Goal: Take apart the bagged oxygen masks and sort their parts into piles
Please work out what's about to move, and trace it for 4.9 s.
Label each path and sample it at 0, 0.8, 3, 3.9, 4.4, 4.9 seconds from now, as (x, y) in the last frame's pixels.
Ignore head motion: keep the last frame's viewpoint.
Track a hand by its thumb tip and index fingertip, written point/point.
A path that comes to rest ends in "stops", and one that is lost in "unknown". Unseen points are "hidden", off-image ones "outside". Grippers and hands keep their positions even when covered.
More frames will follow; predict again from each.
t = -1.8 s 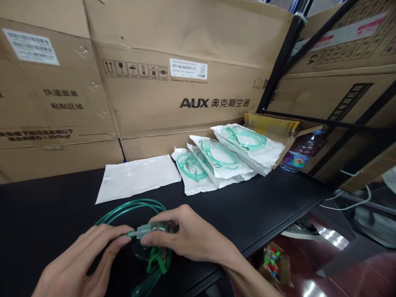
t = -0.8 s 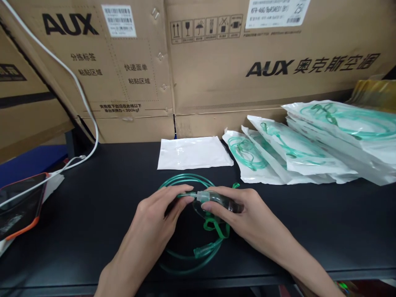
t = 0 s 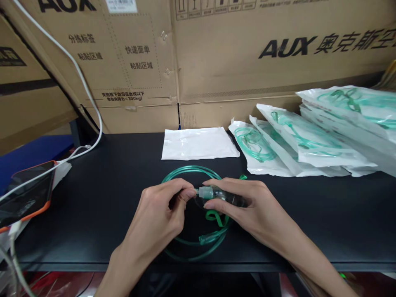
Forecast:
green oxygen mask with coiled tubing: (204, 206) (205, 207) (226, 254) (238, 184) (248, 193) (259, 201)
white and clear plastic pouch: (199, 143) (199, 143) (199, 143) (198, 141) (198, 156) (192, 153)
left hand: (190, 188)/(194, 200) (188, 189)/(196, 195) (191, 204)/(193, 193) (204, 139)/(204, 140) (193, 156)/(198, 154) (214, 188)/(209, 171)
right hand: (202, 202)/(200, 193) (202, 200)/(200, 191) outside (252, 171)/(242, 179) unknown

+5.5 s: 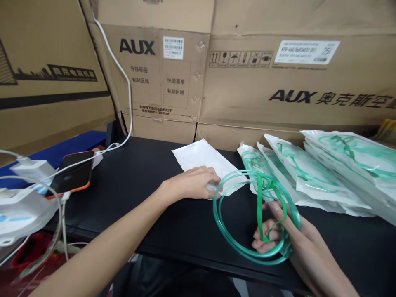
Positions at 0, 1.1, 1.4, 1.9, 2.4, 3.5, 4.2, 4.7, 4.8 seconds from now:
green oxygen mask with coiled tubing: (259, 216) (242, 218) (240, 218) (238, 220) (235, 216) stops
white and clear plastic pouch: (207, 165) (207, 166) (202, 164) (202, 163) (204, 171) (208, 170) (210, 166) (212, 171) (215, 173)
left hand: (221, 196)/(220, 191) (220, 188)/(220, 181) (217, 182)/(221, 180) (220, 173)/(218, 177) (227, 178)/(226, 180) (225, 176)/(222, 179) (236, 192)/(231, 192) (232, 187)/(236, 185) (234, 193)/(239, 192)
right hand: (263, 202)/(261, 206) (247, 196)/(246, 200) (244, 195)/(240, 199) (241, 192)/(239, 199) (237, 186)/(244, 191) (249, 194)/(249, 193) (239, 184)/(252, 186) (244, 200)/(240, 191) (235, 193)/(232, 189)

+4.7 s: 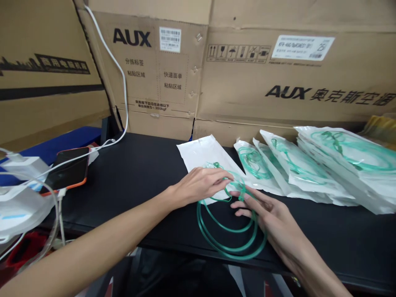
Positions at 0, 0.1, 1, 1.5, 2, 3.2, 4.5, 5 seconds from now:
green oxygen mask with coiled tubing: (231, 210) (232, 210) (224, 208) (230, 204) (220, 195) (220, 173) (223, 186) (216, 187)
white and clear plastic pouch: (210, 166) (214, 168) (214, 167) (209, 167) (209, 166) (215, 164) (226, 180) (216, 182)
left hand: (230, 181)/(234, 180) (232, 187)/(237, 186) (230, 184)/(241, 182) (229, 176)/(239, 177) (233, 179)/(238, 176) (230, 177)/(235, 175) (203, 201)/(205, 205) unknown
right hand: (241, 193)/(238, 185) (233, 186)/(230, 183) (244, 211)/(244, 190) (260, 218)/(245, 206) (239, 195)/(228, 196) (229, 193)/(227, 196) (227, 212)/(219, 214) unknown

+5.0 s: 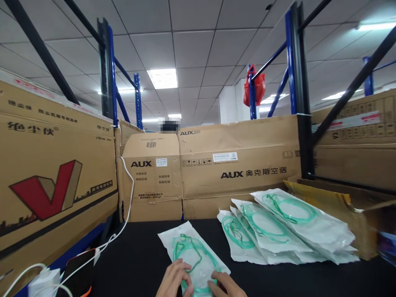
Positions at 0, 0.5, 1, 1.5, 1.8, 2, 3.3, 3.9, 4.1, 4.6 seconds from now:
green oxygen mask with coiled tubing: (201, 266) (196, 270) (193, 267) (191, 270) (193, 268) (192, 267) (195, 291) (252, 215) (254, 214) (253, 219)
white and clear plastic pouch: (200, 260) (194, 265) (190, 261) (189, 264) (190, 264) (191, 263) (195, 287) (252, 217) (254, 216) (253, 221)

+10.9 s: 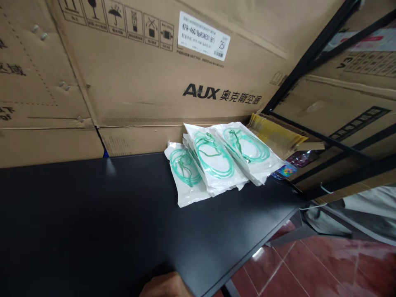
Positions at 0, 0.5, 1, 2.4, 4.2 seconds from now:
white and clear plastic pouch: (249, 149) (249, 149) (249, 149) (158, 267) (103, 240)
green oxygen mask with coiled tubing: (246, 145) (246, 145) (246, 145) (153, 262) (216, 219)

